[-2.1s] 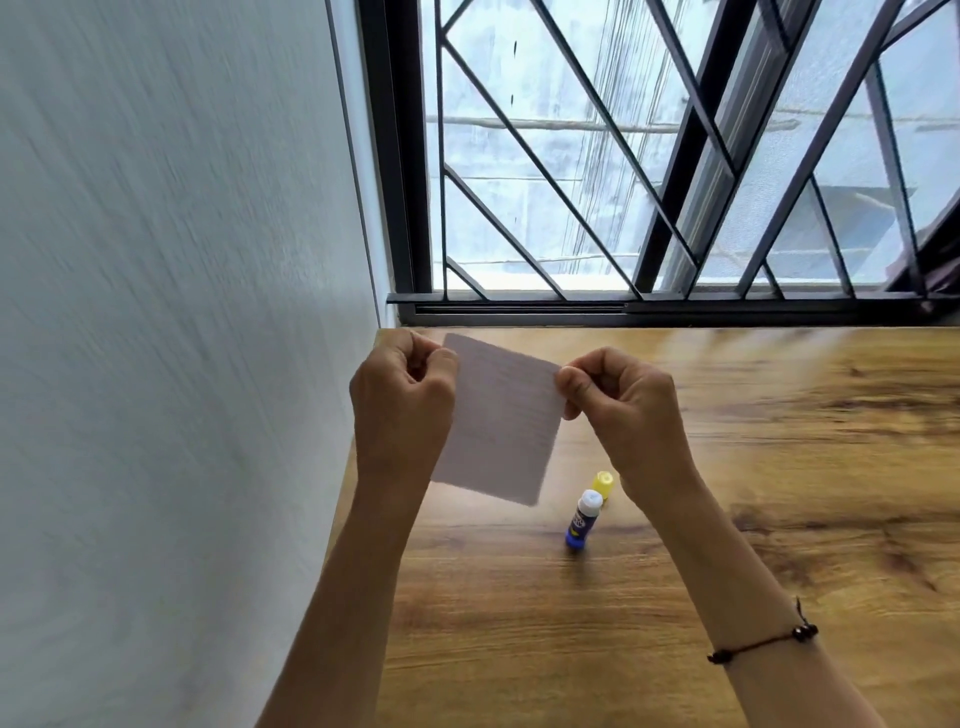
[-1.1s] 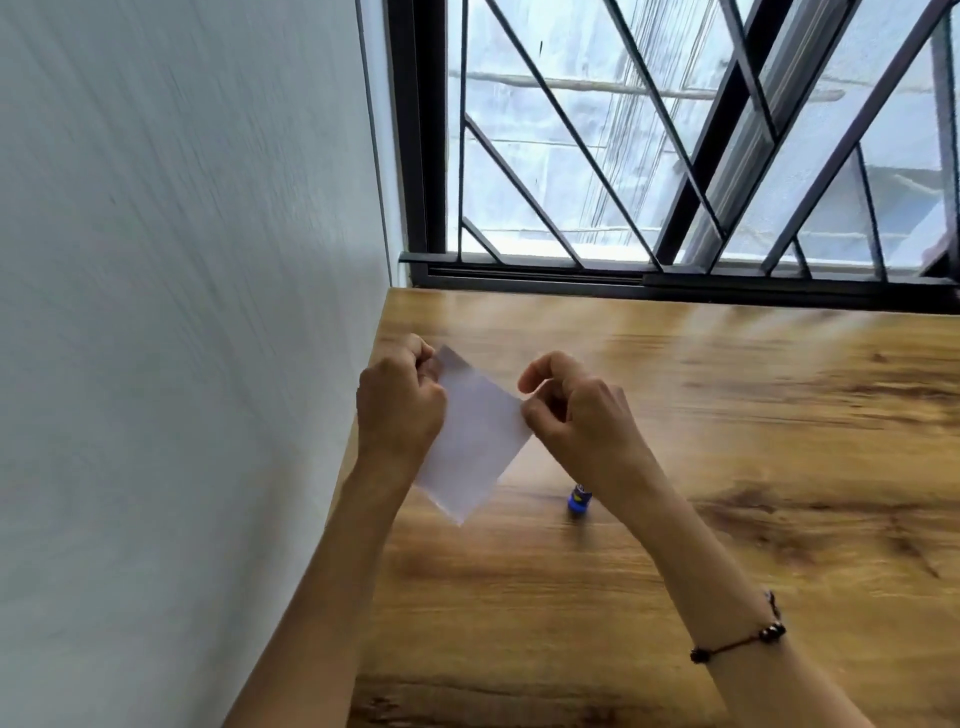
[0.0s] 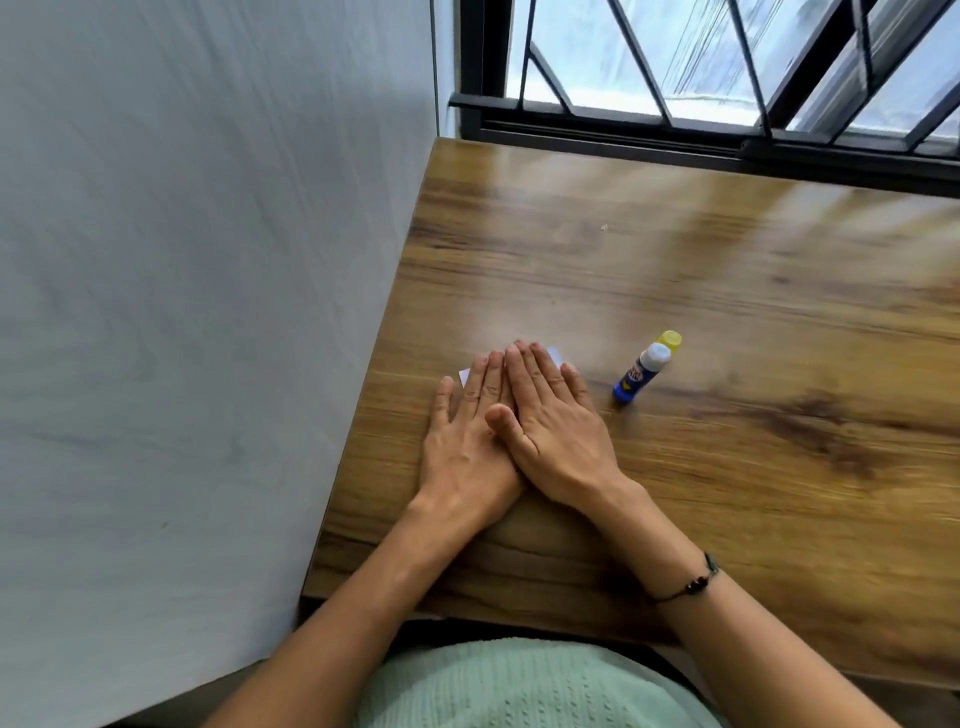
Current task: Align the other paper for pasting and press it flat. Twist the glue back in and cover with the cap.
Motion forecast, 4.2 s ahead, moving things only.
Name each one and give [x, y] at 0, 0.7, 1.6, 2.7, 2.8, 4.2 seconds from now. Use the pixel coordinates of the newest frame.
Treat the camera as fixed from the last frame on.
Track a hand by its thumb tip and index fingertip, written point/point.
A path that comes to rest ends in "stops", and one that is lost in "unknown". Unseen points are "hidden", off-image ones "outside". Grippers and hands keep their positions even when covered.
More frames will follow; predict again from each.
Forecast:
blue glue stick: [642, 372] [642, 372] [640, 358] [683, 284] [682, 279] [647, 267]
left hand: [533, 423]/[515, 350] [508, 415]/[477, 350] [649, 357]/[643, 347] [698, 270]/[681, 271] [694, 265]/[681, 265] [664, 261]/[654, 244]
right hand: [487, 405]/[510, 338] [521, 449]/[552, 380] [652, 378]/[645, 344] [673, 304]/[636, 317] [662, 297]/[638, 306] [644, 291]/[604, 294]

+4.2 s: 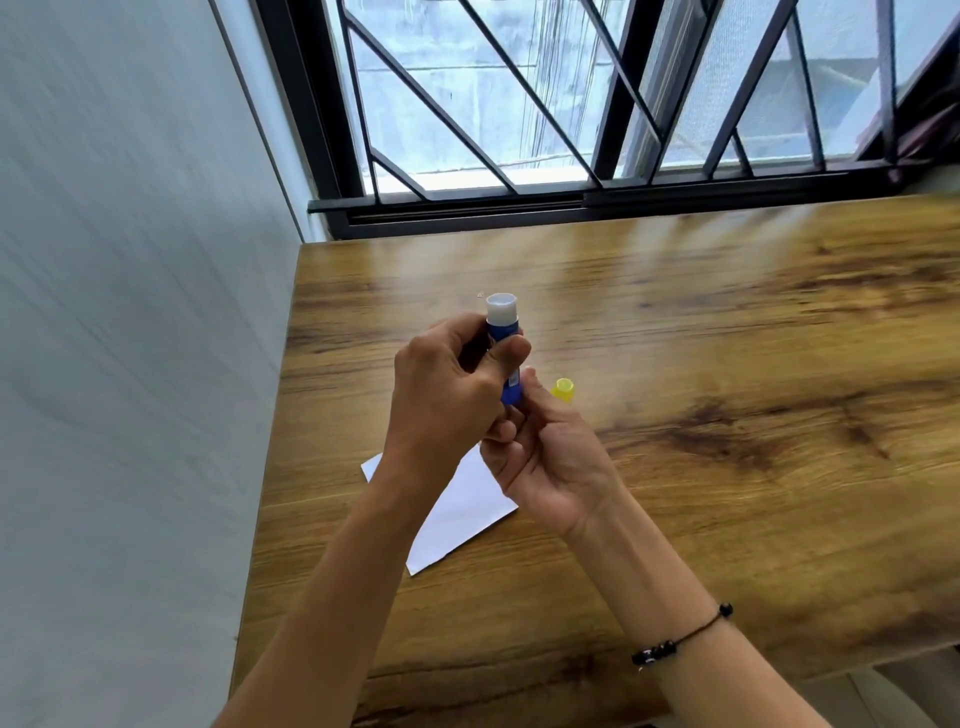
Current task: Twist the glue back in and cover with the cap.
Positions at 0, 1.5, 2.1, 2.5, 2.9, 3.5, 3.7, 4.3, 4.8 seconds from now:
left hand: [523, 338]/[513, 322] [528, 341]/[513, 331] [513, 342]/[504, 334] [516, 346]/[507, 332] [527, 346]/[509, 336] [525, 351]/[510, 342] stops
right hand: [521, 364]/[482, 377] [512, 368]/[478, 379] [510, 370]/[471, 383] [498, 390]/[482, 377] [506, 384]/[481, 380] [503, 390]/[487, 382] [517, 378]/[483, 388] [511, 388]/[478, 397] [513, 393]/[483, 388]

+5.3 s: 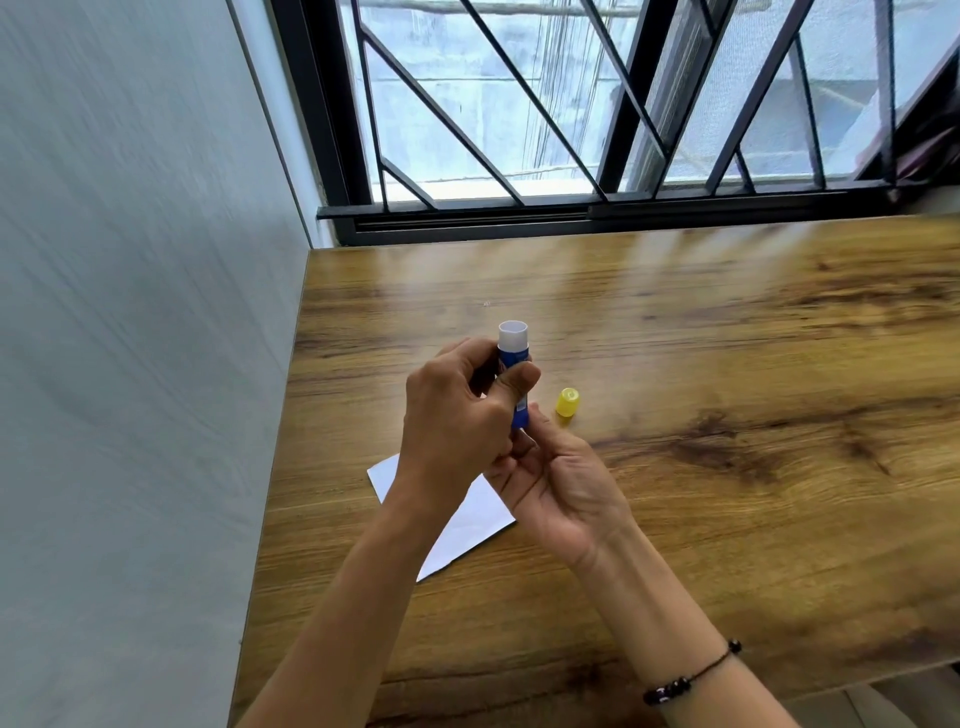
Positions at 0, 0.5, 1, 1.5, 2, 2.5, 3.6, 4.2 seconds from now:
blue glue stick: [514, 375] [514, 375] [516, 377] [481, 377] [473, 387] [501, 401] [536, 437] [529, 449]
yellow glue cap: [567, 401] [567, 401] [567, 401] [567, 401] [563, 393] [550, 380] [561, 402] [551, 418]
left hand: [538, 362]/[525, 353] [538, 363]/[522, 354] [540, 362]/[524, 359] [502, 352]/[506, 368] [503, 377]/[494, 380] [532, 396]/[522, 387] [552, 436]/[558, 431] [544, 453]/[543, 414]
right hand: [519, 399]/[492, 400] [520, 397]/[484, 398] [524, 395]/[488, 398] [532, 395]/[529, 389] [559, 392]/[545, 378] [541, 387]/[539, 360] [528, 402]/[565, 410] [514, 421]/[555, 418]

